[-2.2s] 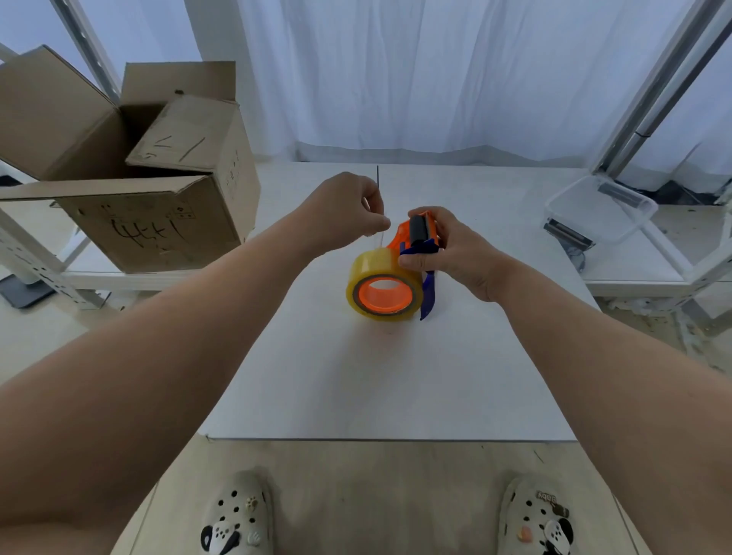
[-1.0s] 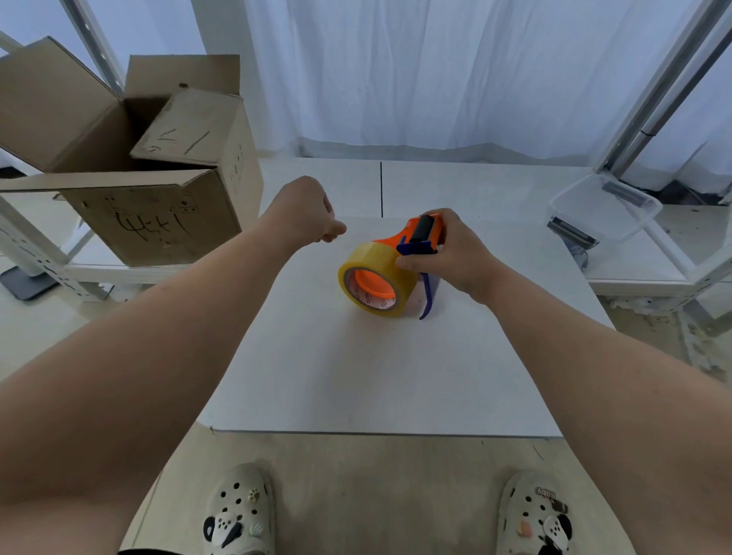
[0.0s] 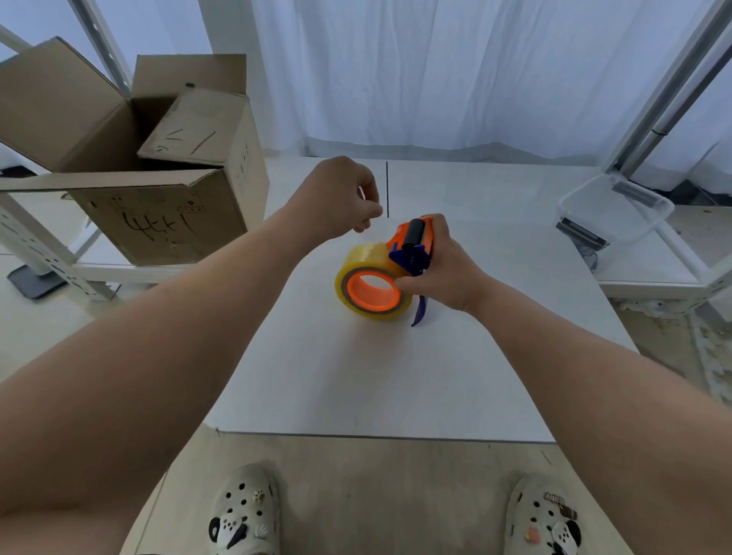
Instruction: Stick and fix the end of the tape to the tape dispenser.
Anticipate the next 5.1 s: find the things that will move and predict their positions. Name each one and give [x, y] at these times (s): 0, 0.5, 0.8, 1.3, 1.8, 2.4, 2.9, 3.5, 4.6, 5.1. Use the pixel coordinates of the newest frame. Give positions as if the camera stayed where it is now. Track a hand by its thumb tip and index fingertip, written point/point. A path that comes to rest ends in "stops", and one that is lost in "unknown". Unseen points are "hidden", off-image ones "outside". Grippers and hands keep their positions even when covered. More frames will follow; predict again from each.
orange and blue tape dispenser with yellowish tape roll: [385, 271] [386, 275] [384, 274] [383, 274] [383, 272] [377, 287] [380, 284] [378, 284] [384, 272] [396, 271]
left hand: [378, 205]/[374, 208] [399, 199]/[393, 201] [409, 200]/[403, 198] [415, 199]/[408, 196] [403, 196]/[395, 202] [393, 203]/[386, 206] [430, 194]/[423, 193] [389, 191]/[381, 197] [403, 187]/[396, 195] [424, 177]/[405, 192]
right hand: [394, 283]/[412, 230] [389, 281]/[404, 236] [392, 275]/[403, 233] [390, 278]/[398, 231] [389, 272]/[396, 229] [393, 288]/[382, 239] [400, 276]/[393, 235] [386, 288]/[382, 237] [400, 280]/[393, 205] [393, 221]/[398, 208]

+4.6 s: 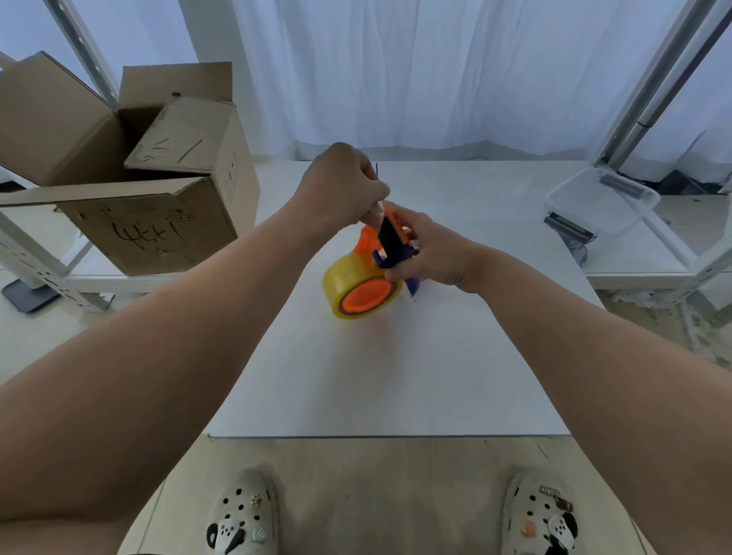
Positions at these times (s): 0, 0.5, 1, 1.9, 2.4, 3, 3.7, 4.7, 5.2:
orange and blue tape dispenser with yellowish tape roll: [369, 272] [380, 272] [381, 271] [387, 272] [390, 272] [398, 273] stops
left hand: [383, 188]/[377, 196] [402, 177]/[385, 193] [398, 167]/[385, 192] [423, 243]/[390, 216] [423, 238]/[392, 215] [429, 247]/[400, 215] [421, 255]/[397, 222] [412, 244]/[401, 224] [402, 236]/[388, 218]
right hand: [386, 280]/[377, 206] [375, 222]/[381, 209] [389, 211]/[395, 212] [403, 214]/[404, 216] [409, 217]/[411, 222] [411, 195]/[405, 193] [405, 201]/[396, 199] [421, 196]/[413, 194] [417, 196]/[409, 195]

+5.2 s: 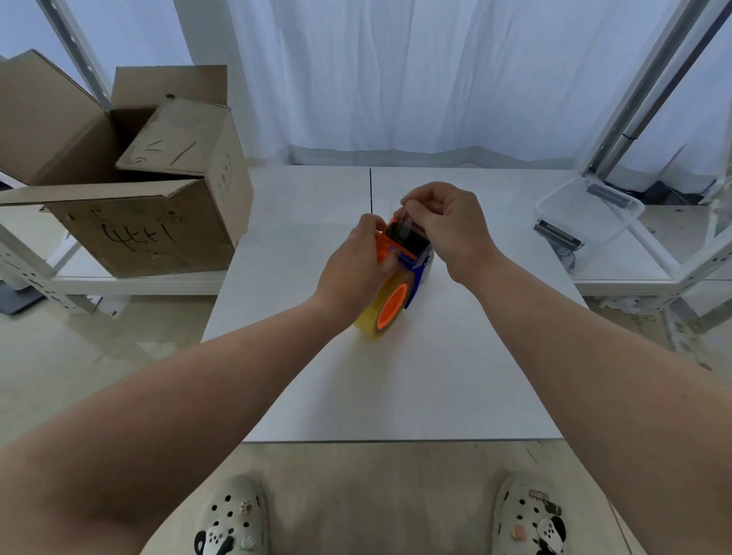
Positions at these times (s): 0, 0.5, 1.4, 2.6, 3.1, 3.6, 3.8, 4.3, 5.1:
left hand: [396, 241]/[382, 223] [428, 259]/[392, 221] [392, 234]/[406, 217] [414, 252]/[389, 215] [427, 258]/[390, 238] [422, 259]/[383, 241] [420, 259]/[383, 237] [418, 262]/[382, 240] [419, 269]/[384, 243]
right hand: [411, 202]/[403, 201] [414, 204]/[407, 205] [423, 208]/[416, 209] [416, 195]/[410, 204] [425, 196]/[418, 200] [426, 192]/[415, 195] [434, 192]/[425, 193] [448, 168]/[439, 172] [455, 181]/[444, 184]

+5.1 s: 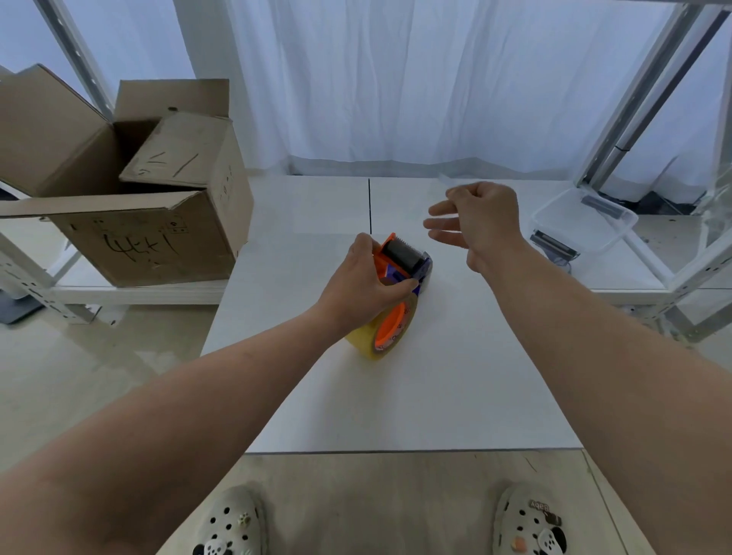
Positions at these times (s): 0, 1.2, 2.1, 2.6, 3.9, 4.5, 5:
orange and blue tape dispenser with yellowish tape roll: [389, 300] [376, 297] [365, 301] [357, 300] [365, 303] [483, 269] [476, 288]
empty cardboard tape core: [423, 278] [423, 278] [423, 278] [423, 278] [423, 278] [411, 267] [376, 266]
left hand: [418, 280]/[384, 255] [376, 264]/[364, 215] [349, 279]/[357, 255] [336, 283]/[340, 262] [340, 263]/[325, 236] [405, 278]/[399, 248] [362, 269]/[375, 267]
right hand: [453, 195]/[443, 197] [402, 258]/[397, 257] [372, 264]/[373, 268] [380, 270]/[378, 232] [369, 289]/[373, 266] [493, 261]/[513, 245] [490, 280]/[500, 261]

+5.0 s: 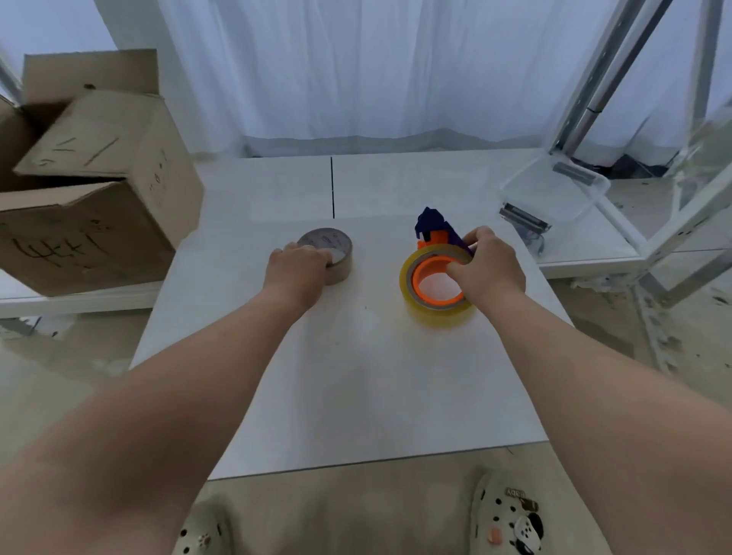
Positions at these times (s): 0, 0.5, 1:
orange and blue tape dispenser with yellowish tape roll: [438, 272] [408, 257] [406, 257]
empty cardboard tape core: [326, 255] [319, 252] [312, 248]
left hand: [312, 260]/[329, 256] [355, 255]/[351, 229] [395, 275]/[391, 252]
right hand: [452, 263]/[463, 241] [419, 249]/[427, 234] [435, 239]/[434, 243]

